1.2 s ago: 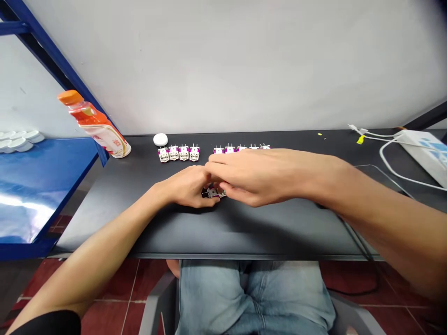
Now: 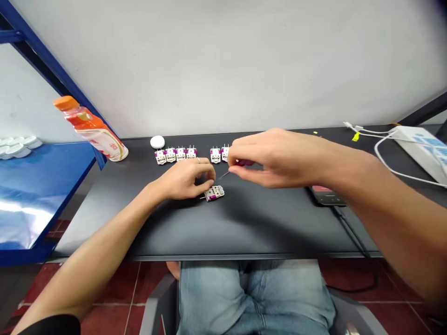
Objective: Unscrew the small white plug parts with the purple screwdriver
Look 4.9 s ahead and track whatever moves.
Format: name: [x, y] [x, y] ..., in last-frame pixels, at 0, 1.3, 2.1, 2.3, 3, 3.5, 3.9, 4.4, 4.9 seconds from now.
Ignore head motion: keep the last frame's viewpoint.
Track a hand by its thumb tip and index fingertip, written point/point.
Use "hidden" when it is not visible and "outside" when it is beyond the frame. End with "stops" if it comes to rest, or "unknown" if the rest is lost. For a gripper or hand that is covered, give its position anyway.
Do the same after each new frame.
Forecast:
purple screwdriver: [239, 165] [217, 163] [219, 164] [219, 164] [257, 172] [240, 181] [226, 189] [228, 188] [234, 179]
white and purple plug part: [214, 193] [208, 166] [201, 155] stops
white and purple plug part: [215, 155] [215, 155] [213, 156] [215, 168] [217, 199] stops
left hand: [211, 182]/[212, 184] [180, 138]/[184, 133] [176, 132]/[181, 125] [179, 134]/[187, 127] [214, 197]/[233, 186] [220, 201]/[228, 196] [220, 202]/[225, 193] stops
right hand: [235, 167]/[239, 174] [212, 173]/[203, 163] [216, 163]/[210, 152] [220, 173]/[210, 161] [246, 179]/[245, 185] [237, 184]/[243, 191] [221, 181]/[225, 181] [227, 179]/[230, 182] [228, 180]/[229, 178]

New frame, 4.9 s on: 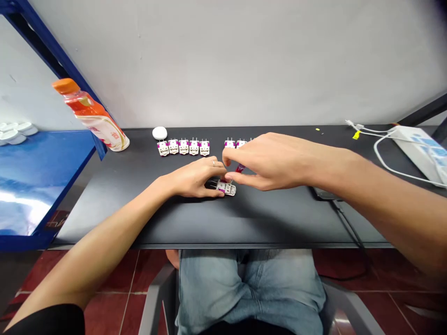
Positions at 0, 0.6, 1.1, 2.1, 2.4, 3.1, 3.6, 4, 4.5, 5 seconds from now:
left hand: [223, 194]/[227, 185] [223, 193]/[229, 186] [223, 193]/[229, 184] [224, 194]/[229, 184] [225, 193]/[229, 184] [226, 193]/[230, 183] [226, 193]/[229, 184] [230, 193]/[231, 183] [230, 192]/[230, 184] [230, 181]/[226, 182]
right hand: [233, 171]/[234, 170] [236, 173]/[238, 175] [232, 170]/[236, 169] [235, 168]/[236, 172] [238, 167]/[236, 172] [239, 172]/[243, 175] [239, 171]/[245, 176] [239, 170]/[244, 175] [240, 170]/[245, 176] [241, 164]/[247, 170]

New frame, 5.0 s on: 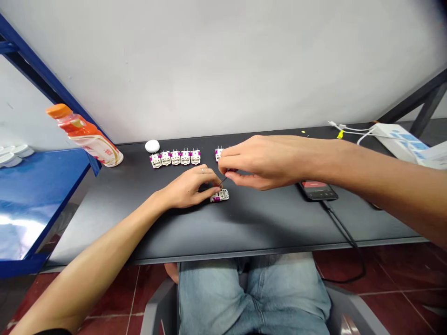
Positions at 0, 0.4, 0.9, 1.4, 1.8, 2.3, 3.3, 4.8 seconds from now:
purple screwdriver: [229, 174] [231, 181] [232, 178] [226, 190] stops
left hand: [220, 190]/[217, 191] [198, 173]/[200, 173] [221, 200]/[221, 188] [217, 198]/[217, 192] [217, 199]/[211, 195] [216, 197]/[216, 191] stops
right hand: [227, 172]/[234, 178] [231, 178]/[235, 185] [230, 178]/[233, 186] [230, 183]/[235, 189] [232, 187]/[227, 196] [225, 186]/[221, 186] [225, 184]/[222, 186] [232, 183]/[238, 187]

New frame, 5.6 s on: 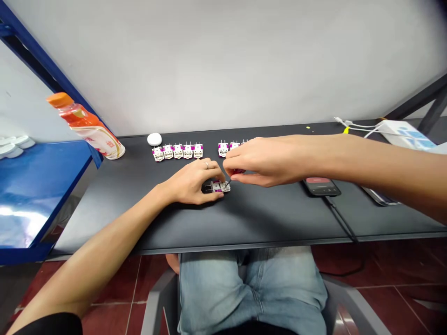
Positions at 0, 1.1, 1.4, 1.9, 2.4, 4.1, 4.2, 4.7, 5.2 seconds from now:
purple screwdriver: [236, 174] hidden hidden [216, 136] [217, 135] [230, 165] [228, 168] [227, 164] [231, 157]
white and purple plug part: [221, 186] [220, 187] [220, 187] [219, 152] [210, 149] stops
white and purple plug part: [223, 148] [223, 148] [223, 148] [222, 148] [221, 148] [223, 177] stops
left hand: [221, 194]/[222, 185] [201, 169]/[204, 169] [195, 160]/[205, 156] [186, 151]/[195, 135] [189, 155]/[199, 136] [220, 181]/[220, 178] stops

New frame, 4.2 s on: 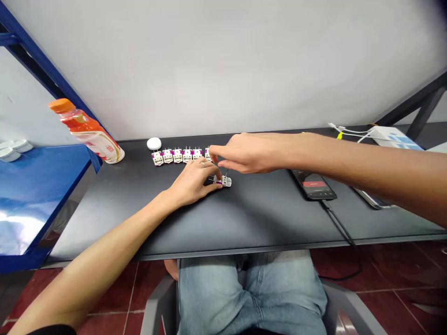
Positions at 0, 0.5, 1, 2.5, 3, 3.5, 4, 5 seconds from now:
purple screwdriver: [228, 172] [227, 168] [231, 162] [226, 178] [226, 178] [229, 171] [228, 177] [229, 170]
left hand: [221, 184]/[220, 181] [221, 185]/[220, 182] [221, 187]/[220, 179] [220, 193]/[221, 186] [220, 193]/[221, 186] [220, 194]/[220, 186] [220, 193]/[220, 187] [223, 186]/[221, 186]
right hand: [223, 165]/[221, 166] [223, 167]/[221, 170] [223, 169]/[222, 165] [228, 173]/[233, 176] [227, 172]/[233, 177] [233, 172]/[234, 179] [230, 172]/[236, 176] [229, 174]/[229, 179]

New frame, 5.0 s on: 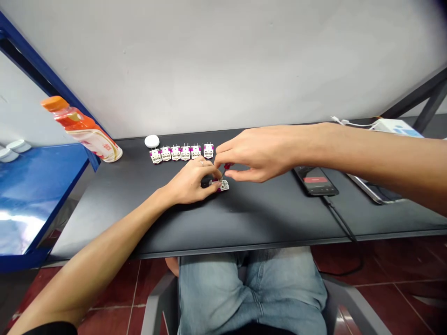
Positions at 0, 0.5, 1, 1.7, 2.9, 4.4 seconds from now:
right hand: [227, 171]/[227, 176] [237, 163]/[232, 175] [229, 170]/[231, 174] [234, 167]/[233, 173] [233, 168]/[227, 176] [225, 169]/[229, 175]

